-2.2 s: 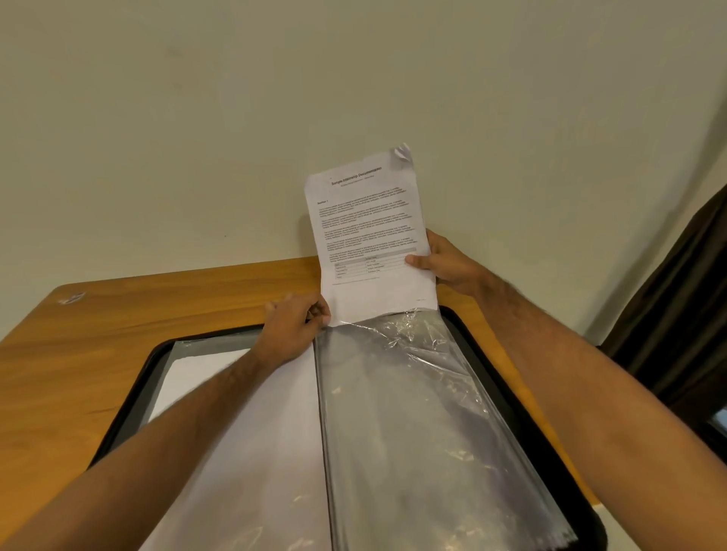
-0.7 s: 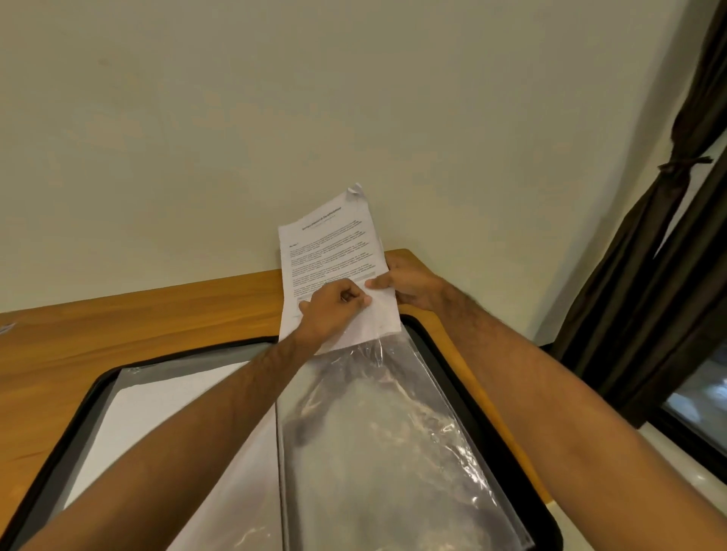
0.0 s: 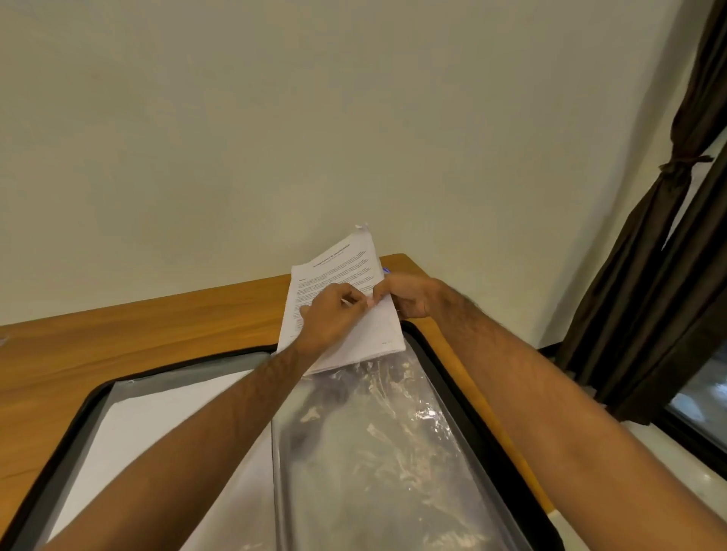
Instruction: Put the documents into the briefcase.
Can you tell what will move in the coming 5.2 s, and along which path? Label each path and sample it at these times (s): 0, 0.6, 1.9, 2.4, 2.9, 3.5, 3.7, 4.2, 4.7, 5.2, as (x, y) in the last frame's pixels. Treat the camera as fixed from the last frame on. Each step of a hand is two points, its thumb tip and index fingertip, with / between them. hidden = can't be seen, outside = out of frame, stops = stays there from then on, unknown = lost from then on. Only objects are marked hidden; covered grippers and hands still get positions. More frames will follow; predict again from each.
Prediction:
printed white document: (341, 304) (328, 319) (328, 322) (328, 348) (339, 346) (359, 425) (370, 445) (360, 467) stops
left hand: (371, 297)/(365, 303) (282, 321)/(282, 303) (280, 294)/(271, 271) (273, 306)/(265, 285) (311, 274)/(320, 280) (325, 315)/(332, 327) (335, 326)/(344, 327) (253, 387)/(260, 366) (59, 480)/(45, 458) (37, 477)/(31, 483)
right hand: (370, 309)/(354, 292) (369, 302)/(363, 290) (377, 301)/(374, 297) (371, 299)/(369, 296) (378, 297)/(375, 297) (373, 289)/(370, 289) (376, 293)/(373, 291) (331, 406)/(333, 364) (372, 402)/(391, 369) (360, 410)/(384, 372)

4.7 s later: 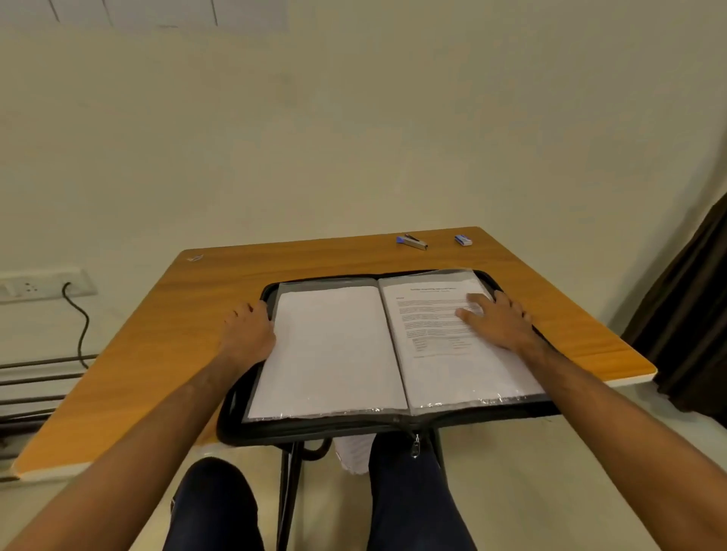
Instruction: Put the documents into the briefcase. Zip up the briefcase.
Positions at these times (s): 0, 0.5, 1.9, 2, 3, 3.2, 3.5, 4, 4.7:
black zippered briefcase folder: (393, 350) (391, 341) (352, 320) (351, 321) (351, 315) (350, 313) (342, 307) (337, 307) (314, 310)
left hand: (268, 322)/(257, 311) (274, 306)/(264, 313) (356, 295)/(350, 292) (347, 309)/(346, 294) (258, 408)/(264, 403) (254, 397)/(257, 397) (242, 383)/(245, 383) (378, 385)/(376, 344) (240, 374)/(270, 349)
right hand: (457, 310)/(470, 296) (450, 311)/(465, 296) (396, 288)/(395, 292) (391, 292)/(398, 298) (268, 409)/(279, 415) (298, 394)/(305, 400) (414, 364)/(419, 371) (413, 364)/(421, 369) (266, 394)/(275, 397)

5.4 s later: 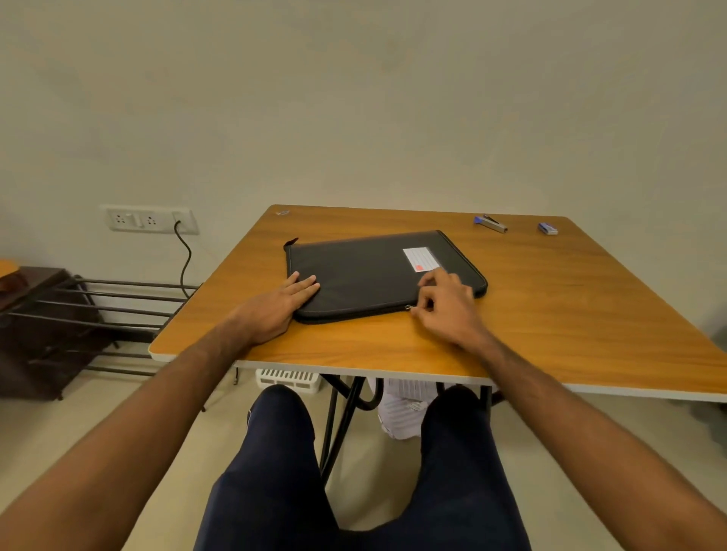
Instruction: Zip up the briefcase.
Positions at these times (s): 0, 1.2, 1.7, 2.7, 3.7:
black zippered briefcase folder: (381, 274) (379, 283) (371, 284) (383, 283) (424, 276)
left hand: (291, 304)/(316, 278) (431, 343)/(422, 330) (433, 343)/(423, 332) (390, 276)/(383, 262) (392, 259)/(378, 241)
right hand: (410, 312)/(421, 313) (466, 330)/(477, 336) (480, 271)/(489, 272) (481, 293)/(495, 282) (448, 261)/(465, 249)

